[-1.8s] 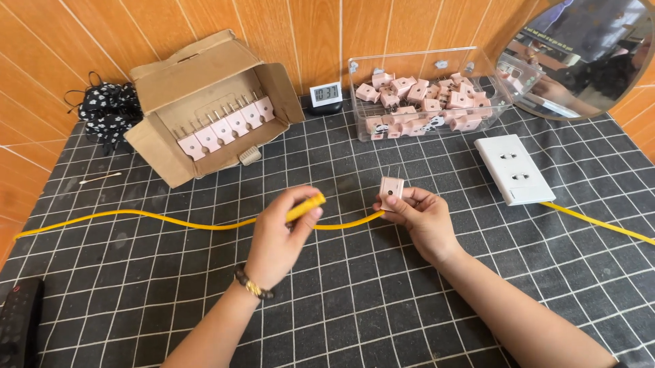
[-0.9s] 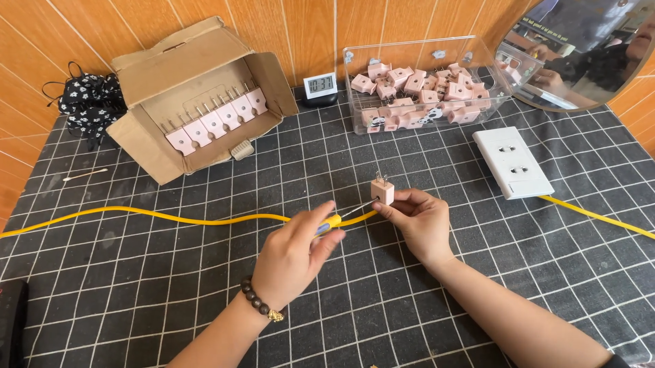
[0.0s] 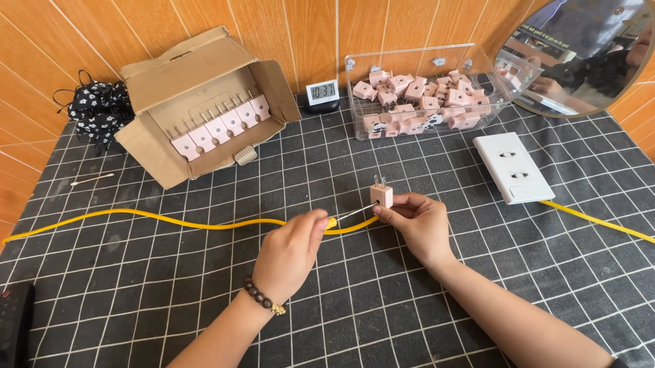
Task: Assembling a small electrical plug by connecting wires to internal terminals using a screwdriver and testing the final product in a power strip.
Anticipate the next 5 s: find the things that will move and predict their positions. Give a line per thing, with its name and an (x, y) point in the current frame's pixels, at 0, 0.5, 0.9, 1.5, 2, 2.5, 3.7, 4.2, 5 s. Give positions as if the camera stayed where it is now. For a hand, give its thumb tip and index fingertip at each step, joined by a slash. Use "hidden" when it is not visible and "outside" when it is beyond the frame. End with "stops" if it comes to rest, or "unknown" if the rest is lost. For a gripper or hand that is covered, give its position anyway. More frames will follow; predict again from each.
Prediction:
yellow and blue screwdriver: (333, 221) (334, 221) (331, 219) (331, 221) (330, 224) (289, 202) (300, 206) stops
pink plug with yellow cable: (381, 196) (381, 195) (379, 197) (377, 198) (376, 201) (383, 197) (349, 237) (341, 233) (341, 237)
white power strip: (513, 167) (513, 167) (513, 167) (513, 167) (513, 167) (513, 167) (513, 167) (363, 245) (364, 239)
left hand: (324, 223)/(325, 214) (339, 235)/(333, 212) (323, 224)/(324, 216) (332, 229)/(332, 209) (336, 228)/(335, 211) (291, 207)/(291, 196) (344, 244)/(348, 223) (337, 243)/(340, 219) (346, 245)/(347, 222)
right hand: (373, 209)/(383, 200) (376, 209)/(380, 202) (370, 211)/(379, 201) (370, 209)/(377, 201) (369, 211)/(378, 202) (380, 197)/(382, 191) (463, 171)/(531, 143) (369, 279)/(352, 220) (370, 280)/(355, 214)

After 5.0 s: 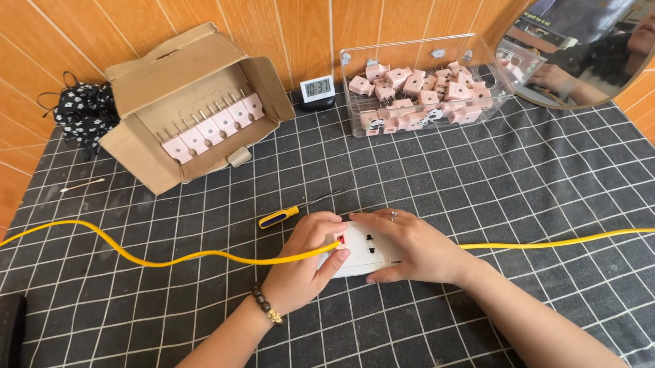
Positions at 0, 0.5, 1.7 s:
left hand: (345, 251)/(345, 226) (351, 276)/(344, 221) (354, 276)/(337, 204)

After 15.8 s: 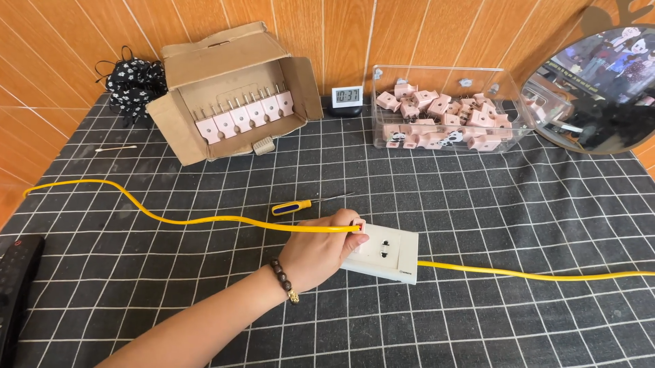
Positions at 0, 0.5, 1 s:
pink plug with yellow cable: (358, 230) (394, 239) (391, 250)
left hand: (360, 235)/(356, 223) (400, 247)/(388, 232) (375, 272)/(371, 221)

